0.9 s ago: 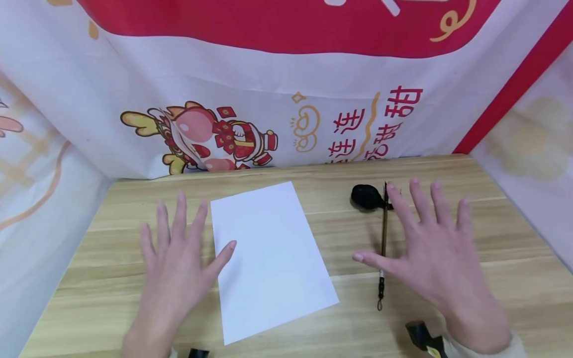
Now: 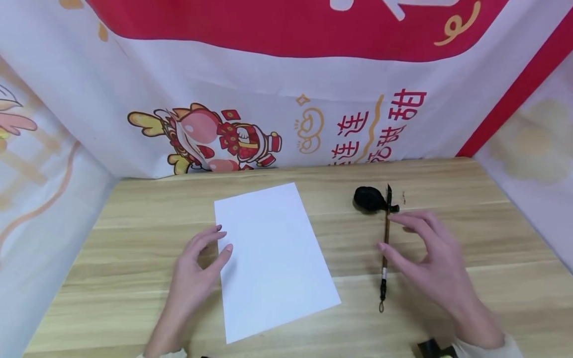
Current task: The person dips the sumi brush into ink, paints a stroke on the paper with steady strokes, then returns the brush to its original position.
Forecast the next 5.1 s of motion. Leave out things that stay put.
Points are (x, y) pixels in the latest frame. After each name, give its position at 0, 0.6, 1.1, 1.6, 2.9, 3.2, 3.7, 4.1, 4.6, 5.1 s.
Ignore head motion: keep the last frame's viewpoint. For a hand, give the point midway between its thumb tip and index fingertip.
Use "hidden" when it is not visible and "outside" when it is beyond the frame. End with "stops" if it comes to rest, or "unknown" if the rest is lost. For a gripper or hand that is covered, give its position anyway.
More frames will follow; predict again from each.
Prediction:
brown calligraphy brush: (386, 243) (386, 243) (386, 243) (386, 243) (384, 242) (384, 241) (387, 240) (392, 234) (404, 223) (408, 209)
left hand: (226, 239) (219, 245) (226, 252) (233, 259) (234, 258) (234, 258) (234, 257) (234, 256) (235, 255) (239, 256)
right hand: (377, 229) (388, 239) (382, 246) (378, 250) (377, 256) (376, 256) (379, 251) (386, 245) (399, 238) (403, 211)

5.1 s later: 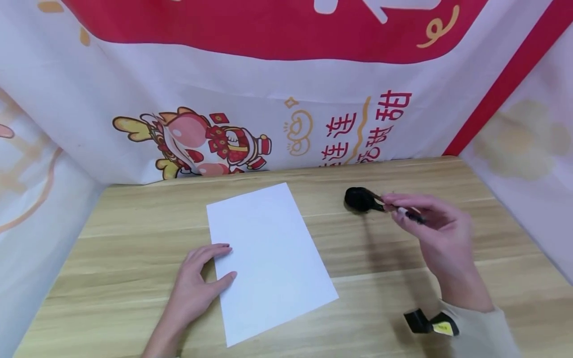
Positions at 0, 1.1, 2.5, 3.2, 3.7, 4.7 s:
brown calligraphy brush: (394, 208) (391, 181) (390, 181) (397, 179) (401, 177) (404, 177)
right hand: (391, 210) (391, 175) (385, 180) (394, 173) (397, 172) (398, 171)

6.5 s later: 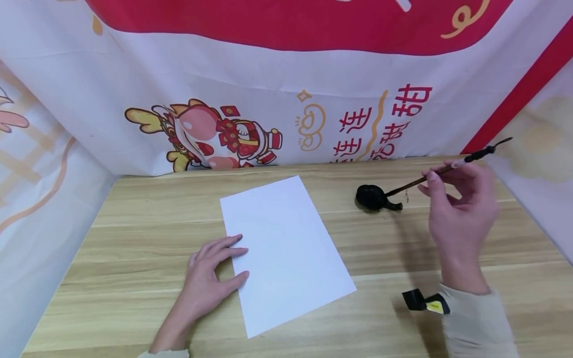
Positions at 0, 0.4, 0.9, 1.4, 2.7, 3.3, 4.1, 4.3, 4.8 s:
brown calligraphy brush: (433, 174) (427, 176) (436, 173) (434, 174) (438, 173) (444, 173) (446, 172) (440, 173) (447, 174)
right hand: (434, 165) (426, 168) (434, 164) (434, 164) (443, 163) (453, 162) (454, 162) (447, 163) (454, 162)

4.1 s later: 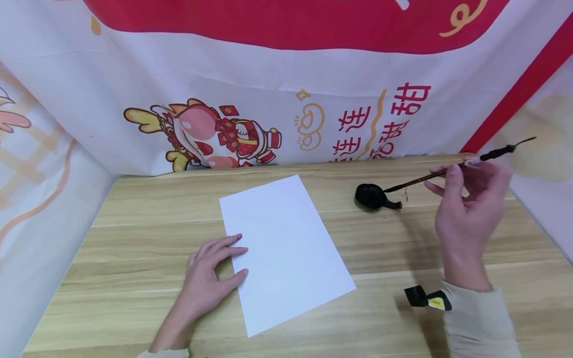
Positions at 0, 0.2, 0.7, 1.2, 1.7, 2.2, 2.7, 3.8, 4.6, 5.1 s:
brown calligraphy brush: (445, 171) (439, 172) (445, 172) (442, 172) (438, 171) (439, 171) (436, 172) (444, 170) (433, 173) (437, 171)
right hand: (453, 161) (446, 162) (453, 161) (450, 161) (445, 162) (446, 162) (442, 162) (450, 160) (437, 162) (442, 161)

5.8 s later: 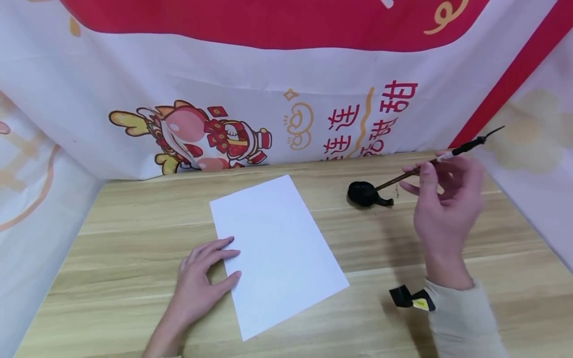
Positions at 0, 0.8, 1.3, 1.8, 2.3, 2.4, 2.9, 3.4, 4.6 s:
brown calligraphy brush: (426, 166) (322, 169) (297, 175) (286, 181) (284, 182) (284, 182) (283, 182) (273, 189) (265, 195)
right hand: (426, 158) (329, 156) (300, 164) (288, 169) (286, 171) (286, 171) (286, 174) (276, 178) (265, 184)

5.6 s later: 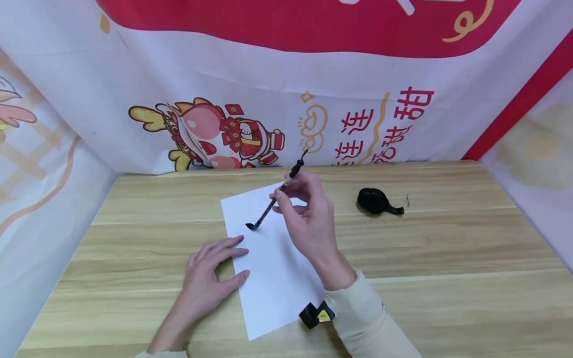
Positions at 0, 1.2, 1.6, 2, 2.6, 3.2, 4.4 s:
brown calligraphy brush: (278, 195) (278, 198) (274, 201) (275, 199) (278, 196) (285, 193) (295, 189)
right hand: (276, 185) (275, 186) (270, 191) (270, 191) (274, 187) (281, 184) (291, 179)

